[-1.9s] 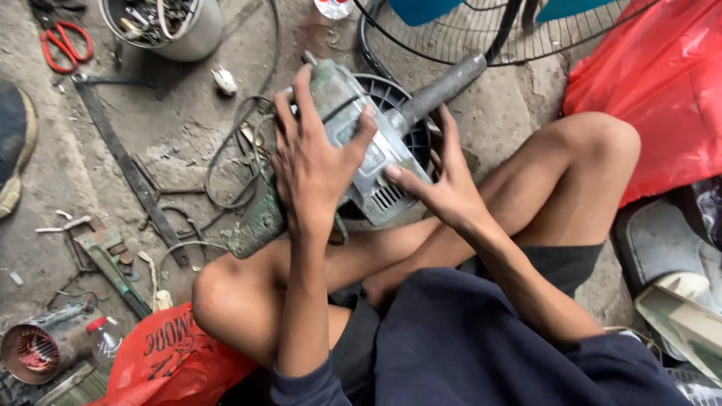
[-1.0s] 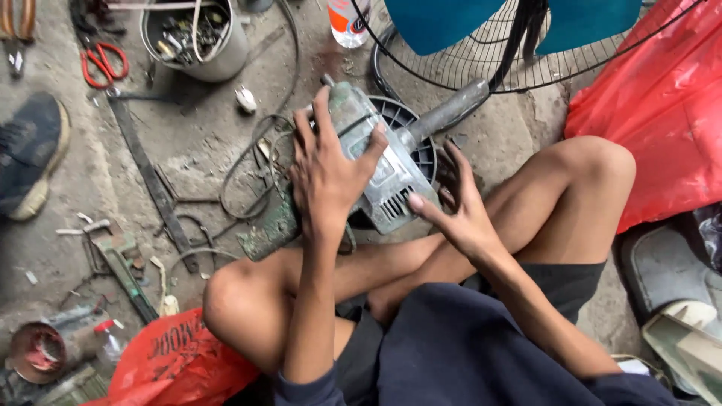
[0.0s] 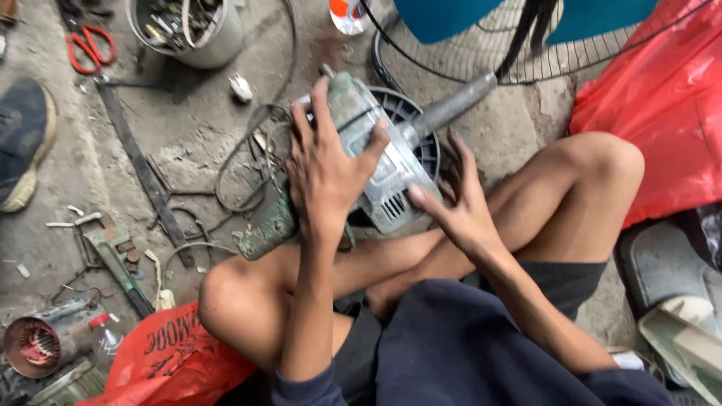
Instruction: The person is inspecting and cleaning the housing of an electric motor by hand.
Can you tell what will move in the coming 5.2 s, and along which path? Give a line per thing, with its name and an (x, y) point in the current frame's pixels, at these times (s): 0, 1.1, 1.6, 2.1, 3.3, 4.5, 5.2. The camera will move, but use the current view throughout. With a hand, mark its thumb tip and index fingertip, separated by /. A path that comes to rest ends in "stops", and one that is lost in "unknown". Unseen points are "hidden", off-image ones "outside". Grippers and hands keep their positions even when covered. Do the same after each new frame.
grey-green electric drill: (376, 161) (407, 165) (387, 163) stops
small piece of sandpaper: (423, 195) hidden hidden hidden hidden (388, 185) (386, 192)
left hand: (388, 123)/(323, 78) (402, 116)/(337, 78) (402, 149)/(354, 91) (388, 175)/(350, 98) (337, 149)/(320, 144) (392, 196)/(382, 177) (383, 205)/(381, 195)
right hand: (414, 196)/(451, 136) (396, 171)/(488, 109) (375, 177)/(458, 55) (353, 153)/(366, 48) (329, 167)/(306, 101) (422, 166)/(418, 194) (392, 201)/(403, 187)

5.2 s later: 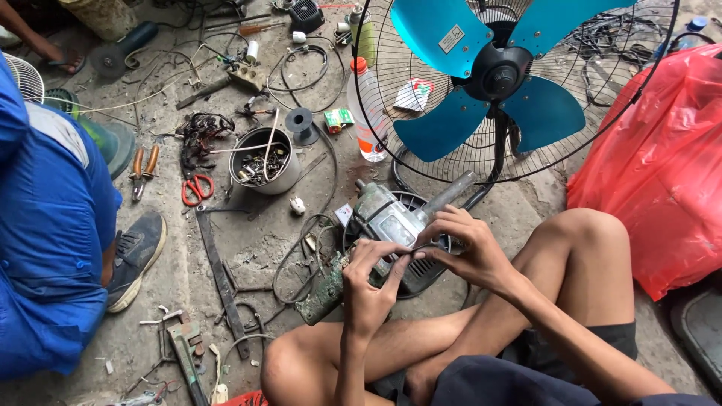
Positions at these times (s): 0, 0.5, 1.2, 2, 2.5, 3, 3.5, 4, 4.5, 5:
grey-green electric drill: (390, 227) (403, 224) (404, 228) (397, 225) (402, 236) (408, 237) (403, 237) stops
small piece of sandpaper: (411, 251) (427, 261) hidden hidden (431, 258) (431, 256) hidden hidden hidden (419, 286)
left hand: (410, 261)/(407, 252) (413, 211)/(354, 195) (416, 208)/(364, 190) (413, 203)/(355, 185) (414, 213)/(361, 194) (415, 211)/(364, 193) (410, 211)/(359, 194) stops
right hand: (417, 259)/(423, 247) (424, 256)/(431, 246) (422, 273)/(431, 261) (443, 259)/(438, 253) (427, 253)/(443, 251) (433, 254)/(443, 251) (435, 288)/(433, 265) (439, 291)/(438, 278) (434, 297)/(425, 265) (416, 287)/(433, 282)

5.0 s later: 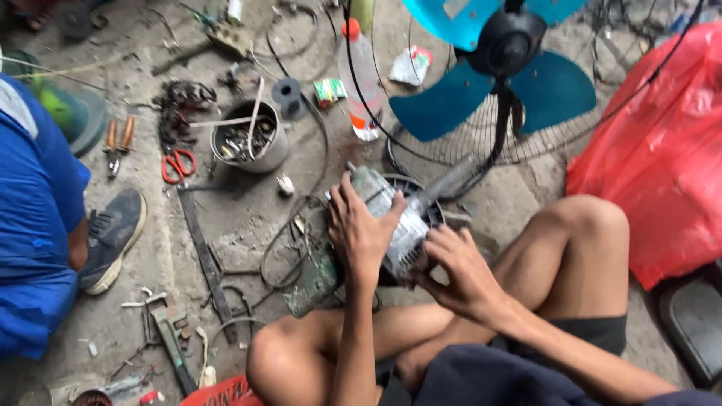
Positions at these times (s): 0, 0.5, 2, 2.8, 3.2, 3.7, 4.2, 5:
small piece of sandpaper: (411, 274) (409, 270) hidden (430, 213) (428, 262) (430, 260) (423, 258) (427, 243)
right hand: (408, 275)/(425, 271) (406, 276)/(421, 271) (422, 265)/(429, 255) (425, 215)/(448, 219) (424, 252)/(440, 243) (429, 254)/(443, 207) (422, 246)/(448, 203) (423, 242)/(435, 212)

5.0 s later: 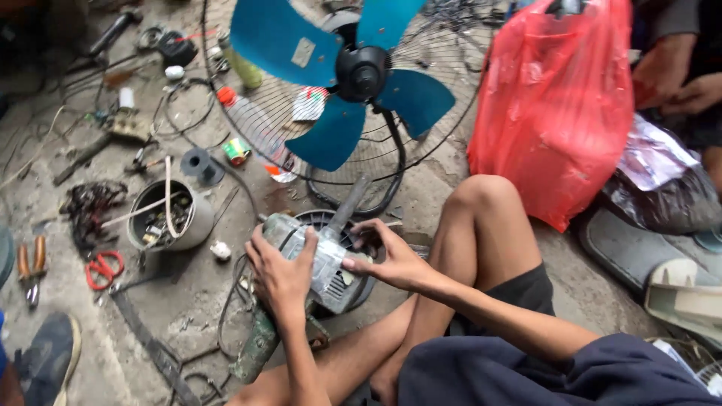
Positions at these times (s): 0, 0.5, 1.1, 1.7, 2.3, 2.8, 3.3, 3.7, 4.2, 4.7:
small piece of sandpaper: (352, 266) (356, 266) (359, 267) (346, 262) (354, 265) (354, 270) (358, 284) (353, 281) (354, 272) (349, 271)
right hand: (345, 267)/(352, 234) (346, 268)/(354, 243) (348, 271)/(359, 241) (336, 266)/(347, 240) (341, 268)/(353, 241) (342, 274)/(353, 246) (353, 280)/(364, 255) (342, 276)/(355, 251) stops

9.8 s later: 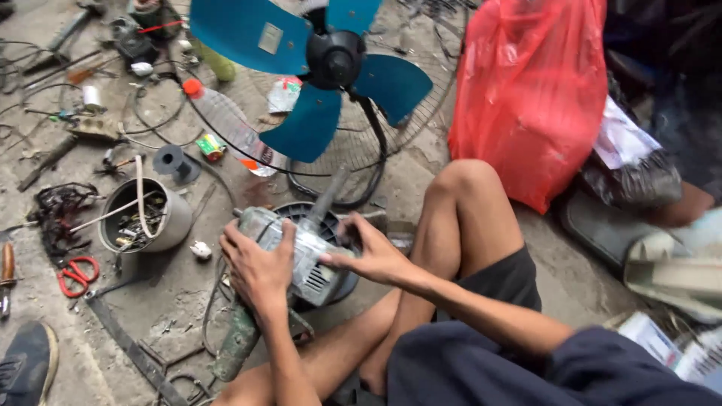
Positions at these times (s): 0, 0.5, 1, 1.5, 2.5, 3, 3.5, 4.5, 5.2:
grey-green electric drill: (294, 251) (291, 257) (282, 259) (277, 265) (277, 265) (277, 265) (297, 249) (299, 250) (294, 253)
small piece of sandpaper: (335, 257) (329, 257) (377, 230) (383, 225) (384, 233) (343, 270) (317, 283) hidden hidden
left hand: (291, 226)/(241, 224) (287, 228)/(236, 228) (281, 228)/(224, 229) (292, 236)/(224, 225) (308, 320)/(299, 308) (256, 268)/(212, 261) (280, 216)/(237, 225) (280, 216)/(245, 226) (279, 217)/(245, 226)
right hand: (323, 257)/(339, 236) (318, 262)/(334, 241) (374, 224)/(381, 227) (376, 225)/(386, 222) (376, 230)/(385, 220) (333, 276)/(340, 263) (308, 286)/(328, 274) (314, 277)/(329, 267) (315, 277)/(330, 266)

